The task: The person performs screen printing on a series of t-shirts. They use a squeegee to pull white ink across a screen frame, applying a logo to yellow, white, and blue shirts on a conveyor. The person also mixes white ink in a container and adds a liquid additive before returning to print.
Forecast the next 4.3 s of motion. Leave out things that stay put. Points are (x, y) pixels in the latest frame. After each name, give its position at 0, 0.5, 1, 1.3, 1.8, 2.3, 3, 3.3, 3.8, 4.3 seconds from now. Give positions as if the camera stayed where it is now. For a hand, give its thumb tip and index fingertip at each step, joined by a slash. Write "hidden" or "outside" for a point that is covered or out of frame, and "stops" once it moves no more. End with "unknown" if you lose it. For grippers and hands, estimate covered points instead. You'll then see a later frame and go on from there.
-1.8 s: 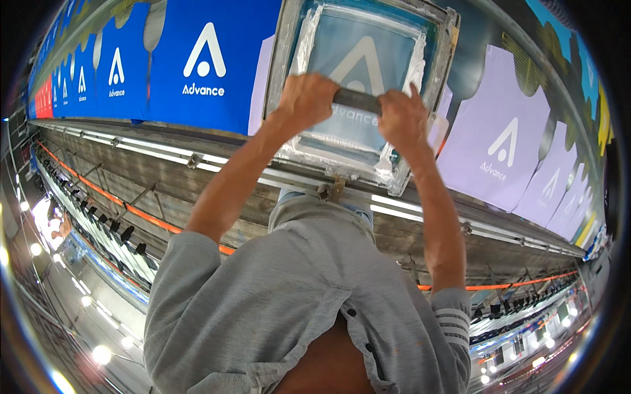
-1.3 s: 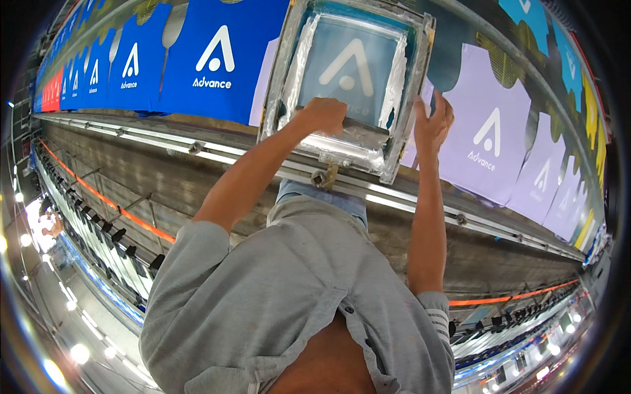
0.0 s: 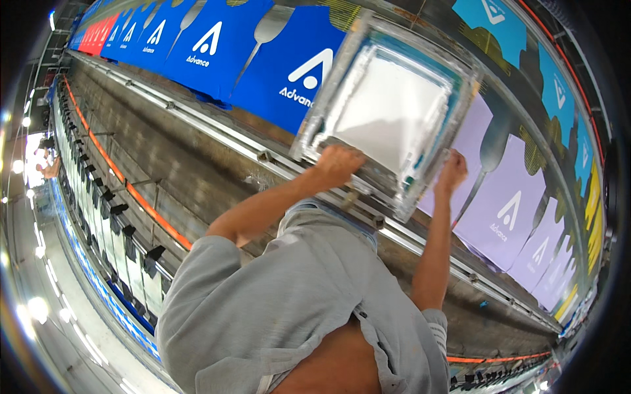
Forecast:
metal screen printing frame: (388, 110) (327, 83) (323, 84) (323, 86) (323, 86) (323, 86) (323, 86) (323, 86) (330, 95) (330, 94)
squeegee: (359, 169) (300, 137) (295, 134) (338, 71) (333, 76) (317, 95) (310, 111) (297, 137) (327, 80) (305, 107)
left hand: (345, 170)/(360, 159) (291, 137)/(293, 137) (286, 129)/(290, 127) (319, 65)/(324, 65) (306, 67)/(312, 68) (292, 82)/(298, 84) (287, 100)/(296, 101) (281, 128)/(289, 125) (307, 77)/(317, 73) (300, 108)/(307, 103)
right hand: (452, 151)/(450, 151) (398, 125)/(395, 123) (387, 112)/(390, 110) (352, 81)/(356, 78) (352, 86)/(352, 81) (338, 104)/(340, 99) (332, 120)/(331, 115) (309, 139)/(323, 123) (383, 120)/(389, 126) (392, 116)/(395, 123)

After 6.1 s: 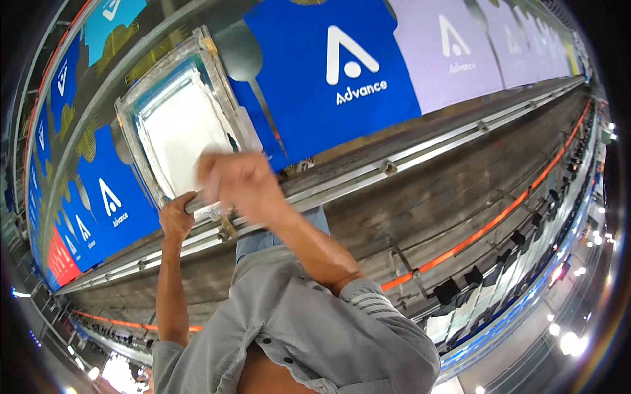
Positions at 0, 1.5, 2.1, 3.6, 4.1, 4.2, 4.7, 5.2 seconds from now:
squeegee: (200, 201) (199, 205) (198, 198) (171, 80) (201, 157) (210, 179) (173, 77) (211, 174)
left hand: (190, 207)/(193, 193) (180, 216)/(186, 194) (182, 207)/(188, 188) (152, 101)/(156, 98) (181, 169)/(187, 162) (189, 188)/(195, 181) (153, 96)/(156, 92) (190, 184)/(193, 174)
right hand: (215, 178)/(216, 183) (487, 182)/(478, 168) (462, 162)/(463, 158) (194, 70)/(194, 69) (218, 143)/(218, 143) (226, 166)/(226, 164) (195, 70)/(192, 61) (229, 165)/(224, 157)

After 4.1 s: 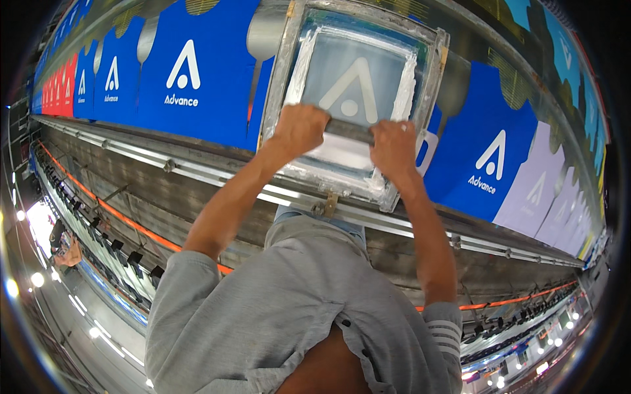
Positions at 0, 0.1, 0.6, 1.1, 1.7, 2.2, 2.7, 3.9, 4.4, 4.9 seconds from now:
metal screen printing frame: (353, 100) (353, 100) (353, 100) (353, 100) (352, 98) (359, 100) (342, 93) (186, 76) stops
squeegee: (347, 132) (340, 158) (377, 39) (343, 154) (338, 135) (357, 74) (317, 170) (187, 123) (208, 18) (189, 119)
left hand: (314, 124)/(323, 121) (308, 148)/(318, 144) (342, 33)/(344, 30) (313, 145)/(321, 138) (327, 129)/(328, 125) (344, 74)/(351, 70) (305, 169)/(318, 157) (176, 124)/(180, 121) (185, 24)/(196, 19) (170, 117)/(176, 114)
right hand: (377, 138)/(374, 136) (368, 162)/(366, 159) (403, 56)/(402, 44) (367, 161)/(368, 151) (423, 127)/(427, 127) (431, 131)/(431, 133) (433, 117)/(431, 115) (221, 83)/(235, 72) (228, 22)/(232, 15) (206, 124)/(207, 114)

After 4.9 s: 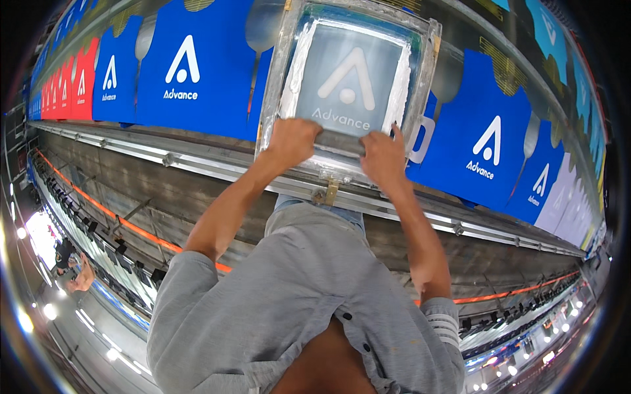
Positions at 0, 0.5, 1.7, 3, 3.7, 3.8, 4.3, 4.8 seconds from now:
metal screen printing frame: (348, 89) (348, 89) (352, 92) (219, 72) (201, 73) stops
squeegee: (339, 143) (368, 29) (345, 92) (201, 131) (184, 126) (187, 122) (210, 15) (191, 123)
left hand: (310, 135)/(315, 133) (334, 26)/(343, 24) (332, 89)/(337, 84) (193, 131)/(204, 121) (178, 127)/(185, 120) (178, 124)/(184, 118) (186, 24)/(195, 19) (172, 120)/(182, 113)
right hand: (365, 152)/(365, 140) (395, 47)/(396, 41) (421, 116)/(424, 117) (294, 77)/(297, 74) (258, 69)/(266, 69) (231, 73)/(244, 69) (230, 18)/(234, 15) (208, 120)/(209, 116)

